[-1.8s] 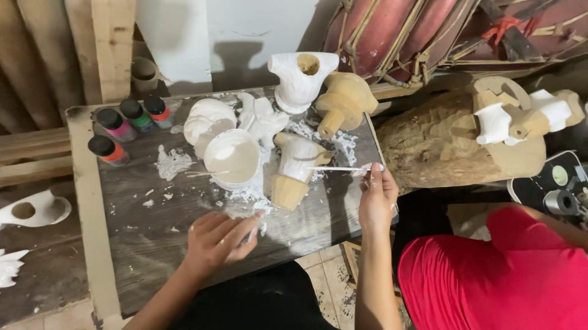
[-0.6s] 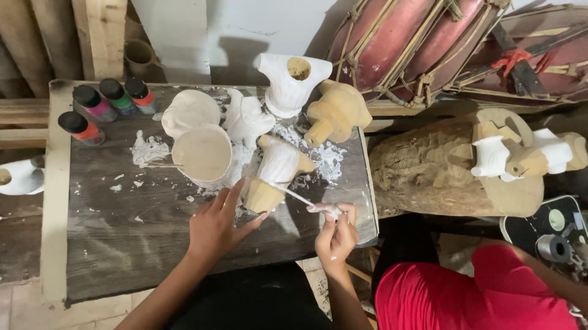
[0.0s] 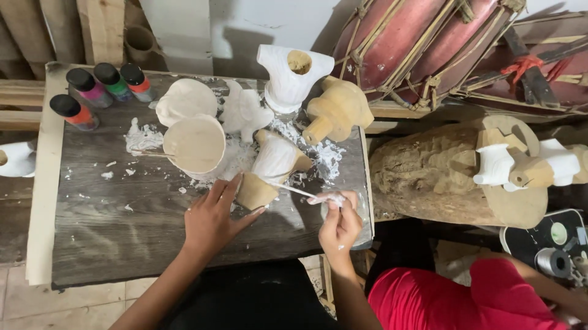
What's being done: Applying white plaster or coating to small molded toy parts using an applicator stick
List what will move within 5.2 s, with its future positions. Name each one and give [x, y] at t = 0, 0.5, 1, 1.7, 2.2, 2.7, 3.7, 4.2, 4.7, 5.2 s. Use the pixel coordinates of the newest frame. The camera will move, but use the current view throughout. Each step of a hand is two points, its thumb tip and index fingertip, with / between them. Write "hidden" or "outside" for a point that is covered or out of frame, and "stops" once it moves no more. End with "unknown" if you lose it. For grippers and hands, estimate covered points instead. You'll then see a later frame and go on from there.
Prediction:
thin white applicator stick: [304, 193] [307, 187] [309, 181] [314, 190] [298, 176] [303, 179] [319, 197] [319, 196] [316, 195] [325, 186]
right hand: [329, 200]/[316, 203] [338, 190]/[322, 194] [337, 182]/[322, 185] [343, 188]/[328, 193] [322, 177]/[311, 183] [333, 181]/[319, 185] [348, 197]/[334, 203] [352, 197]/[336, 200] [346, 195]/[331, 201] [353, 188]/[339, 191]

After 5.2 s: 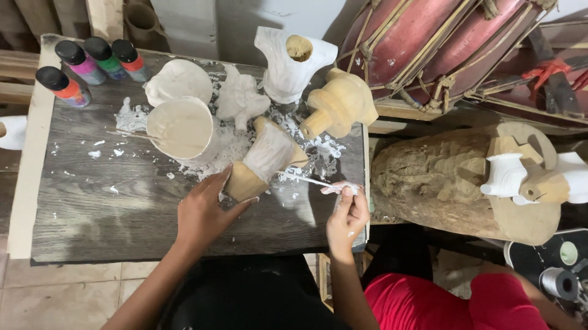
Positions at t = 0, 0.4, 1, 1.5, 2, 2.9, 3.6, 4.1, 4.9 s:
thin white applicator stick: [317, 182] [320, 180] [317, 178] [320, 173] [314, 166] [250, 151] [174, 126] [293, 155] [313, 180]
half-coated wooden puppet torso: [266, 158] [264, 155] [262, 154] [253, 149] [249, 148] [201, 152] [201, 152] [201, 152] [249, 154]
left hand: [251, 203]/[232, 167] [249, 200]/[229, 163] [241, 198]/[226, 160] [239, 198]/[224, 161] [237, 199]/[222, 163] [206, 198]/[197, 172] [175, 192]/[178, 182] [190, 187]/[196, 182] [235, 193]/[231, 171]
right hand: [347, 186]/[332, 188] [349, 186]/[334, 188] [348, 184]/[333, 186] [353, 180]/[337, 182] [346, 175]/[333, 174] [284, 163]/[269, 164] [199, 124]/[191, 126] [337, 160]/[326, 159] [344, 183]/[331, 184]

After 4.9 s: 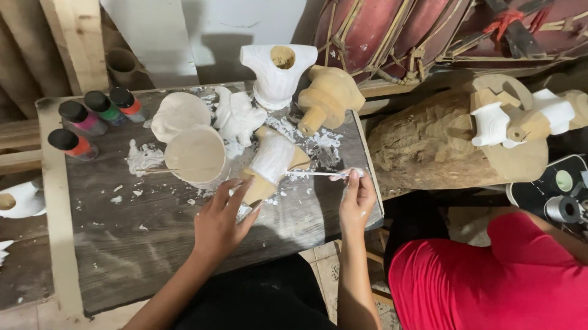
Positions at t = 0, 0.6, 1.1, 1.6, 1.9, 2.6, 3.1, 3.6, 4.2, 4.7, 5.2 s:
thin white applicator stick: [323, 173] [315, 177] [312, 176] [311, 175] [326, 165] [322, 163] [321, 161] [327, 158] [323, 162] [321, 162] [327, 156]
half-coated wooden puppet torso: [271, 164] [276, 162] [278, 162] [280, 162] [281, 163] [283, 159] stops
left hand: [256, 203]/[249, 184] [262, 202]/[243, 176] stops
right hand: [352, 170]/[340, 173] [345, 170]/[335, 171] [344, 169]/[334, 172] [341, 168]/[332, 168] [354, 158]/[344, 159] [353, 152]/[342, 155] [354, 151]/[342, 155] [355, 149]/[343, 153] [354, 150]/[342, 153] [352, 149]/[339, 154] [357, 148]/[344, 150]

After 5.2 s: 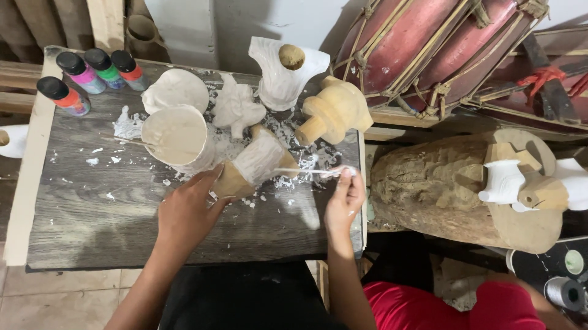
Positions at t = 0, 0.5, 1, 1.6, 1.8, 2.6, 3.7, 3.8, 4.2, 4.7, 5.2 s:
thin white applicator stick: [315, 171] [305, 174] [314, 161] [317, 160] [312, 162] [319, 165] [171, 119] [166, 115] [168, 123] [170, 131] [256, 142]
half-coated wooden puppet torso: [257, 161] [258, 161] [257, 161] [257, 163] [256, 162] [260, 161] [242, 183] [242, 184] [271, 160] [266, 155] [255, 168]
left hand: [227, 201]/[221, 171] [228, 198]/[220, 168] [228, 198]/[220, 168] [228, 201]/[220, 168] [226, 202]/[220, 168] [212, 185]/[216, 181] [215, 192]/[219, 169] [212, 190]/[217, 173] [210, 196]/[215, 194] [220, 198]/[216, 187] [224, 206]/[214, 171]
right hand: [348, 170]/[334, 169] [338, 172]/[324, 172] [349, 160]/[335, 161] [350, 161]/[335, 163] [348, 159]/[335, 166] [345, 173]/[334, 171] [191, 117]/[183, 115] [165, 127]/[168, 118] [186, 138]/[187, 149] [170, 139]/[187, 148] [297, 131]/[283, 131]

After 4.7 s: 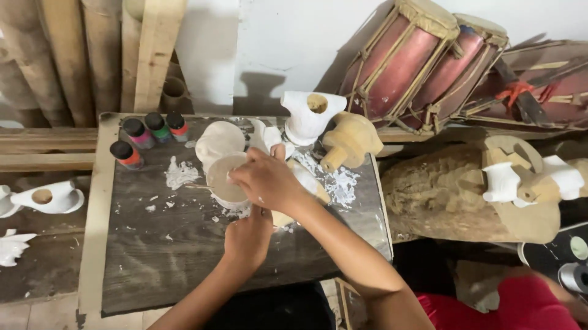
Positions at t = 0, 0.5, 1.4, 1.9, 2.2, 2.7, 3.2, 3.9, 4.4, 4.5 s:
thin white applicator stick: [231, 175] [306, 177] [332, 203] [340, 201] [346, 202] [336, 212] [343, 210] [337, 213] [348, 207] [343, 214]
half-coated wooden puppet torso: [301, 185] [296, 198] stops
left hand: [265, 228]/[261, 218] [274, 234]/[262, 204] stops
right hand: [232, 182]/[245, 187] [338, 164]/[327, 165] [365, 202]/[356, 201] [371, 208]/[361, 209] [374, 209]/[364, 213] [361, 215]/[350, 219] [370, 216]/[359, 219] [363, 219]/[354, 221] [377, 215]/[367, 215] [373, 218]/[362, 219]

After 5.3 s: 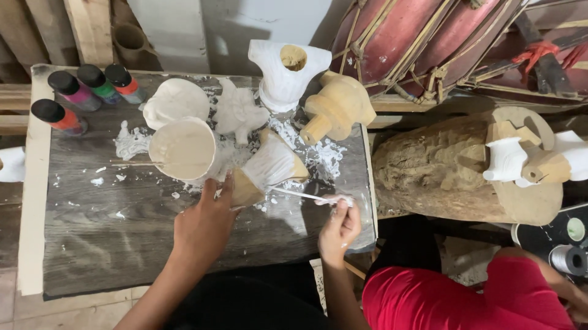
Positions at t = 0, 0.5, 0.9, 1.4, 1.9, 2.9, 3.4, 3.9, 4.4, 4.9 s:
thin white applicator stick: [311, 196] [328, 187] [317, 191] [313, 198] [305, 197] [321, 186] [325, 182] [332, 176] [330, 172] [320, 182]
right hand: [346, 196]/[332, 200] [361, 193]/[348, 192] [350, 195]/[335, 196] [349, 197]/[334, 199] [339, 197]/[326, 199] [353, 187]/[336, 190] [359, 185]/[342, 189] [366, 184]/[351, 185] [362, 182]/[350, 183] [345, 189]/[329, 187]

